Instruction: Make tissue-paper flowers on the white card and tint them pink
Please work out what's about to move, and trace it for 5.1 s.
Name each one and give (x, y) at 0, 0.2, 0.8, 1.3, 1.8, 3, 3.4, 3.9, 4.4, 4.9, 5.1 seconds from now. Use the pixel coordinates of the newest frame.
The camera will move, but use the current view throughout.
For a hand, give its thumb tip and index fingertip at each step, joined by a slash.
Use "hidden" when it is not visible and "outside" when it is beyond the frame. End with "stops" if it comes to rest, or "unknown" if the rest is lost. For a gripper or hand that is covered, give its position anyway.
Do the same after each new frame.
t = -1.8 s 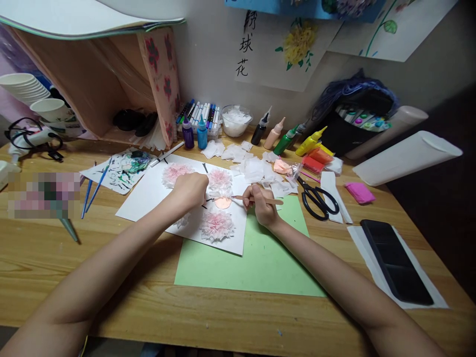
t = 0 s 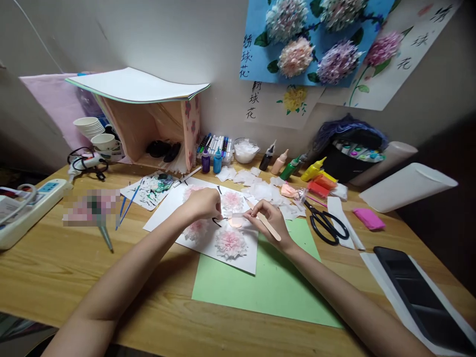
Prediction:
wooden sculpting tool: (264, 221) (258, 221) (260, 231) (258, 228) (254, 207) (258, 213) (256, 217) (278, 202) (260, 216) (257, 211) (257, 212)
left hand: (221, 220)/(219, 217) (233, 221)/(230, 219) (232, 219)/(229, 219) (224, 223)/(221, 219) (221, 225)/(221, 216) stops
right hand: (245, 215)/(254, 216) (243, 216)/(250, 217) (256, 222)/(249, 236) (251, 219)/(247, 233) (249, 193)/(247, 213) (254, 200)/(248, 219) (250, 207)/(251, 227) (266, 194)/(267, 213) (248, 212)/(253, 230) (244, 203)/(249, 223) (245, 205)/(249, 225)

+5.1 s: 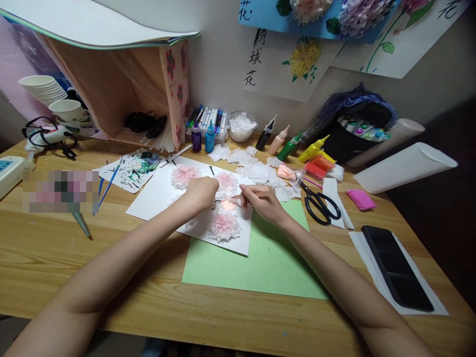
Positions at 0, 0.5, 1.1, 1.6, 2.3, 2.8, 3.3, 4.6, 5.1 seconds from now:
wooden sculpting tool: (253, 194) (250, 199) (258, 191) (253, 197) (253, 198) (251, 198) (284, 178) (264, 191) (244, 207)
small white tissue square: hidden hidden hidden hidden hidden hidden hidden (236, 189) (209, 206)
left hand: (211, 205)/(212, 201) (211, 205)/(212, 201) (211, 206)/(210, 202) (211, 205)/(211, 201) (211, 205)/(212, 201) (212, 206)/(213, 201) (210, 206)/(212, 203) (235, 190)/(230, 194) (207, 199)/(208, 200)
right hand: (240, 186)/(243, 208) (238, 190)/(246, 212) (248, 176)/(245, 200) (242, 186)/(243, 209) (241, 186)/(246, 211) (239, 187)/(244, 210) (265, 175)/(266, 185) (244, 189)/(250, 187) (240, 205)/(230, 213)

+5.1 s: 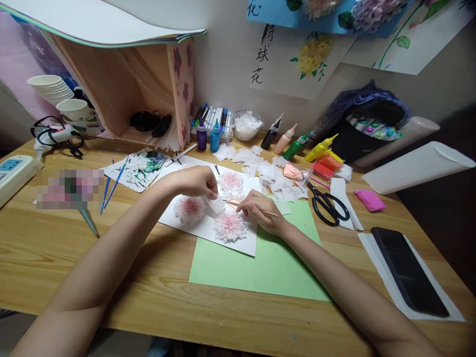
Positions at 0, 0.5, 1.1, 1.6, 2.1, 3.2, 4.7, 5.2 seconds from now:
wooden sculpting tool: (251, 207) (253, 205) (259, 210) (255, 210) (252, 196) (253, 196) (275, 180) (282, 187)
small white tissue square: (216, 205) (222, 206) (229, 203) (230, 205) hidden hidden hidden hidden
left hand: (214, 199)/(214, 200) (220, 200)/(220, 201) (225, 197)/(225, 196) (225, 195)/(225, 196) (224, 196)/(223, 197) (224, 196)/(223, 198) (226, 194)/(222, 197) (226, 182)/(219, 191)
right hand: (247, 205)/(237, 213) (249, 201)/(239, 209) (256, 204)/(243, 213) (246, 206)/(241, 215) (242, 189)/(239, 206) (246, 186)/(241, 206) (271, 164)/(260, 190) (264, 191)/(263, 191)

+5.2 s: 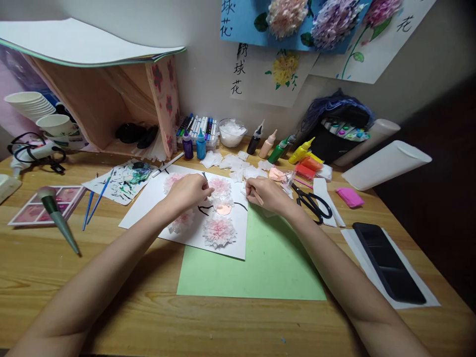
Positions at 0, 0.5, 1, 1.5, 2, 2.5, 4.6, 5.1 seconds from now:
wooden sculpting tool: (266, 191) (249, 196) (252, 201) (245, 203) (239, 191) (247, 206) (245, 206) (240, 205)
small white tissue square: hidden (231, 202) (226, 208) (221, 204) hidden hidden hidden hidden
left hand: (212, 190)/(206, 199) (229, 204)/(226, 207) (222, 202)/(222, 206) (218, 197)/(217, 201) (199, 204)/(202, 205) stops
right hand: (251, 196)/(249, 196) (237, 208)/(240, 203) (240, 195)/(243, 216) (232, 200)/(234, 215) (225, 183)/(231, 204) (234, 199)/(244, 221) (234, 196)/(239, 219) (228, 199)/(235, 218)

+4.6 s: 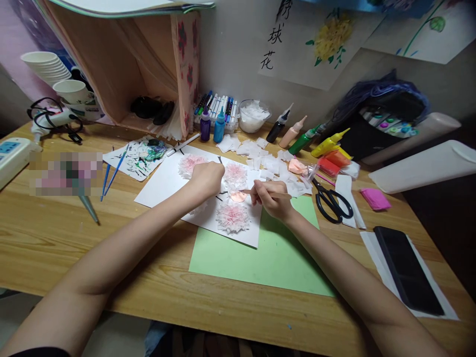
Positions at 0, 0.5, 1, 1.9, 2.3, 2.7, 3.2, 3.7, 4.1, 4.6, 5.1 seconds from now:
wooden sculpting tool: (265, 193) (259, 192) (282, 184) (296, 173) (274, 182) (269, 174) (263, 191) (267, 191) (253, 162) (250, 163) (251, 168)
small white tissue square: hidden hidden hidden (277, 167) (256, 182) (252, 174) (241, 182) (239, 186) (215, 189) stops
right hand: (255, 183)/(255, 207) (247, 184)/(250, 205) (269, 169)/(265, 195) (281, 166)/(286, 167) (260, 181)/(267, 182) (259, 174)/(264, 175) (249, 187)/(255, 189) (253, 182)/(252, 185) (244, 154)/(248, 169) (240, 159)/(247, 172) (238, 167)/(247, 177)

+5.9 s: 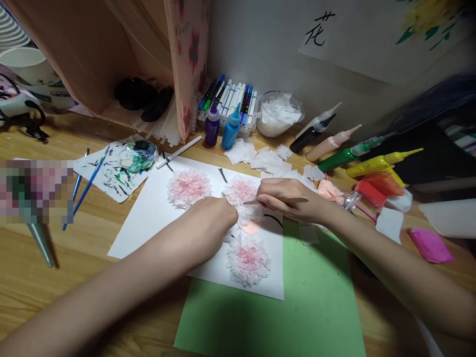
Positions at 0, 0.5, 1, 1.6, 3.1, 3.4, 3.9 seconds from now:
wooden sculpting tool: (275, 200) (289, 196) (279, 196) (289, 197) (284, 189) stops
left hand: (214, 225)/(218, 238) (224, 226)/(222, 238) (220, 230)/(223, 240) (221, 230)/(222, 241) stops
right hand: (259, 199)/(268, 209) (273, 190)/(279, 208) (263, 191)/(272, 207) (276, 191)/(283, 209) (267, 182)/(278, 201) (273, 187)/(281, 206) (273, 183)/(281, 203)

